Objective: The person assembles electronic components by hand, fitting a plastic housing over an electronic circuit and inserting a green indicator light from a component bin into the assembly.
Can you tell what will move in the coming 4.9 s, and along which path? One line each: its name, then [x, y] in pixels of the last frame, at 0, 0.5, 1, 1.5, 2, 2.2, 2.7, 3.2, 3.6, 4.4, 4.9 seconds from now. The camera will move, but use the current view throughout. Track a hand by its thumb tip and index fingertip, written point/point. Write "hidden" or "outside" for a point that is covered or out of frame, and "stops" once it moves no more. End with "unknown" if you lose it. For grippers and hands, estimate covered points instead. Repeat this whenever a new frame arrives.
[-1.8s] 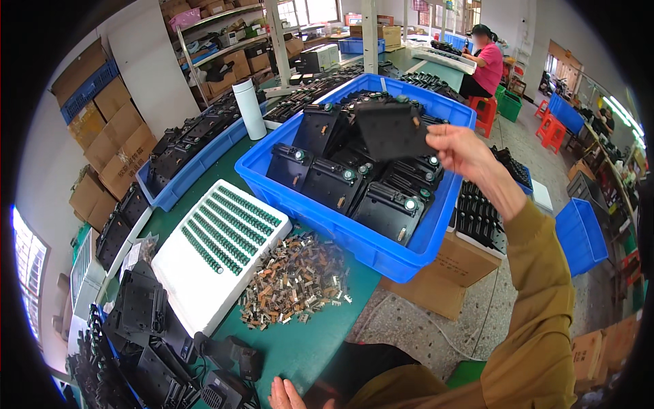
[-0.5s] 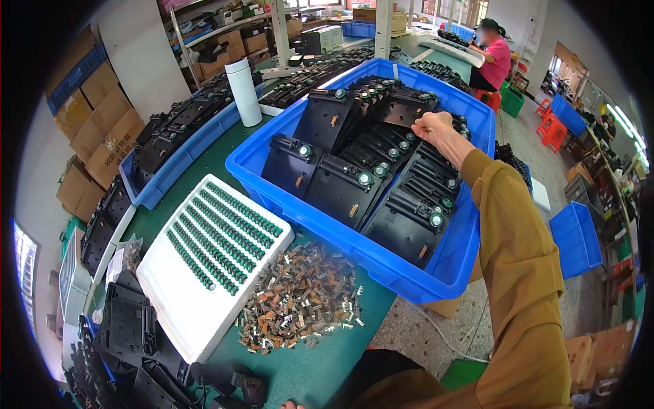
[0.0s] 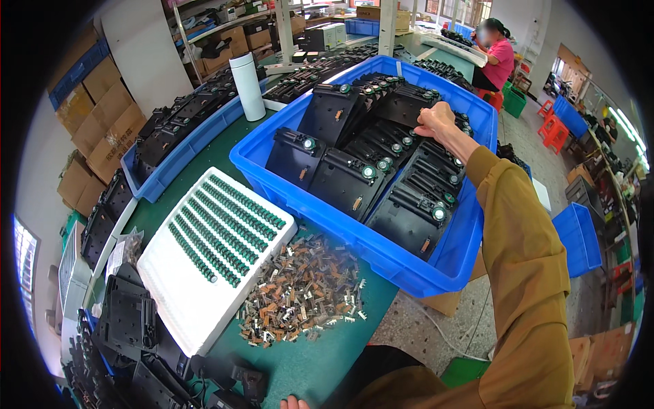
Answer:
black plastic housing plate: [402, 107] [325, 114] stops
black plastic housing plate: [126, 317] [126, 317] [126, 317] [127, 314] [129, 307] [123, 303] [121, 308] [100, 324] outside [312, 399] [311, 392]
left hand: outside/[300, 399] outside/[317, 391] [348, 401]/[321, 387] [346, 403]/[325, 385] [345, 403]/[325, 385] [346, 402]/[325, 385] [345, 403]/[324, 384] [351, 402]/[320, 388] outside/[281, 400] outside [342, 408]/[316, 395]
right hand: [420, 113]/[419, 118] [367, 124]/[359, 117] [177, 334]/[175, 319] [153, 337]/[131, 271] [156, 332]/[134, 275] [151, 331]/[134, 274] [145, 335]/[132, 280] [137, 352]/[109, 292] [383, 393]/[295, 397] [342, 363]/[304, 388] [325, 370]/[310, 376]

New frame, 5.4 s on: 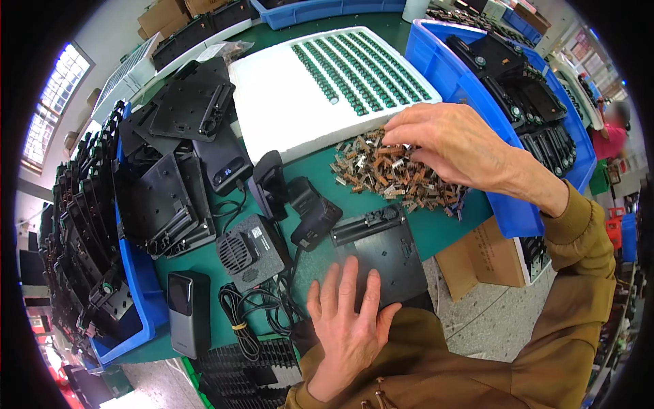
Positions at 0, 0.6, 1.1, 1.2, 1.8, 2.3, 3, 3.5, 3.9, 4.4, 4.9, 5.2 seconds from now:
small round green indicator light: [334, 100] [334, 100] [331, 101] [332, 93] [397, 210] [387, 211] stops
right hand: [414, 152]/[390, 142] [345, 101]/[337, 97] [344, 101]/[338, 96] [341, 96]/[337, 91] [400, 212]/[396, 203] [393, 211]/[389, 203] [399, 214]/[392, 200] [397, 215]/[392, 204] [396, 216]/[391, 202] [403, 214]/[395, 200] [395, 217]/[393, 206] [388, 201]/[382, 194]

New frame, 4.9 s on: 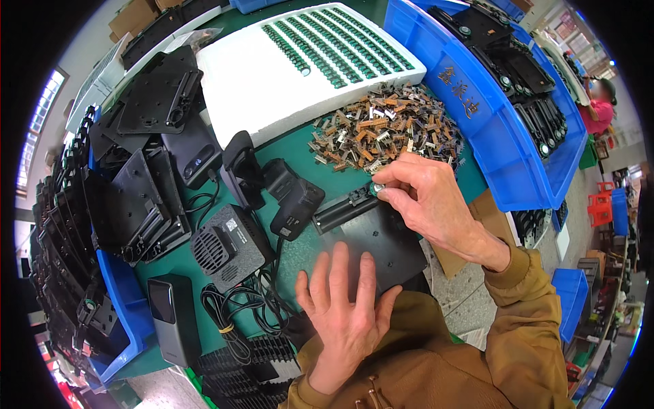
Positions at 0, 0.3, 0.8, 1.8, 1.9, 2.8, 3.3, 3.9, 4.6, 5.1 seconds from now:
right hand: [386, 194]/[382, 182] [377, 177]/[370, 169] [356, 170]/[346, 166] [406, 224]/[399, 210] [405, 224]/[399, 210] [403, 238]/[401, 222] [404, 238]/[400, 223] [402, 239]/[399, 224] [407, 237]/[402, 224] [406, 231]/[403, 222]

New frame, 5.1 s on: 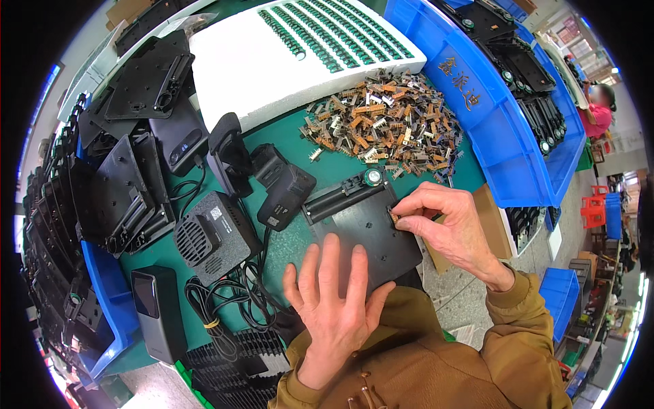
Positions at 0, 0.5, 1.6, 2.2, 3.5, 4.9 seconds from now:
black plastic housing plate: [363, 231] [363, 231] [363, 231] [366, 242] [542, 78] [484, 22]
small round green indicator light: [373, 177] [373, 177] [373, 177] [378, 184] [575, 92] hidden
small brown metal slide switch: [394, 218] [395, 217] [395, 219] [397, 228] [558, 98] hidden
right hand: [401, 223]/[398, 214] [402, 225]/[399, 210] [401, 195]/[391, 168] [388, 200]/[376, 173] [566, 96]/[571, 94] [531, 42]/[525, 32]

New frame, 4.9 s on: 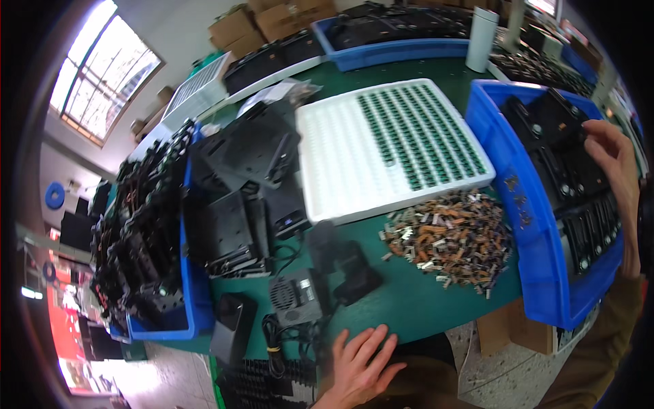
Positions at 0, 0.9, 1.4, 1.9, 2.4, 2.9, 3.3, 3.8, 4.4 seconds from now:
black plastic housing plate: [257, 146] [253, 151] [264, 246] [407, 344] [393, 336] [403, 326] stops
small round green indicator light: [389, 163] [389, 163] [389, 163] [389, 163] [389, 163] [389, 163] [389, 163] [385, 156] [424, 288]
left hand: [396, 367]/[392, 341] [400, 359]/[405, 339] [397, 357]/[388, 335] [359, 350]/[369, 335] [403, 368]/[386, 338] [413, 363]/[392, 339] [423, 364]/[397, 339] [422, 364]/[397, 340] [417, 358]/[393, 332]
right hand: [592, 142]/[588, 128] [275, 188]/[271, 128] [355, 285]/[261, 194] [448, 332]/[390, 327] [422, 317]/[385, 317] [422, 205]/[405, 192] [398, 159]/[391, 152] [395, 159]/[395, 152] [428, 289]/[424, 279]

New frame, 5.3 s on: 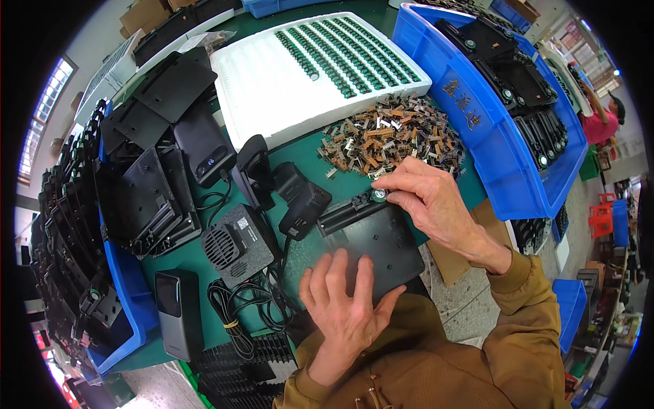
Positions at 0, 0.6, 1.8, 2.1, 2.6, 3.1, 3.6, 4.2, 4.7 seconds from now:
small brown metal slide switch: hidden hidden hidden [443, 193] [439, 200] [430, 209] [429, 210] [404, 239] [399, 235]
right hand: [392, 198]/[383, 185] [391, 198]/[382, 186] [395, 195]/[387, 182] [452, 192]/[448, 180] [443, 207]/[442, 198] [439, 210]/[433, 203] [436, 217]/[433, 202] [408, 247]/[403, 230] [403, 247]/[400, 230]

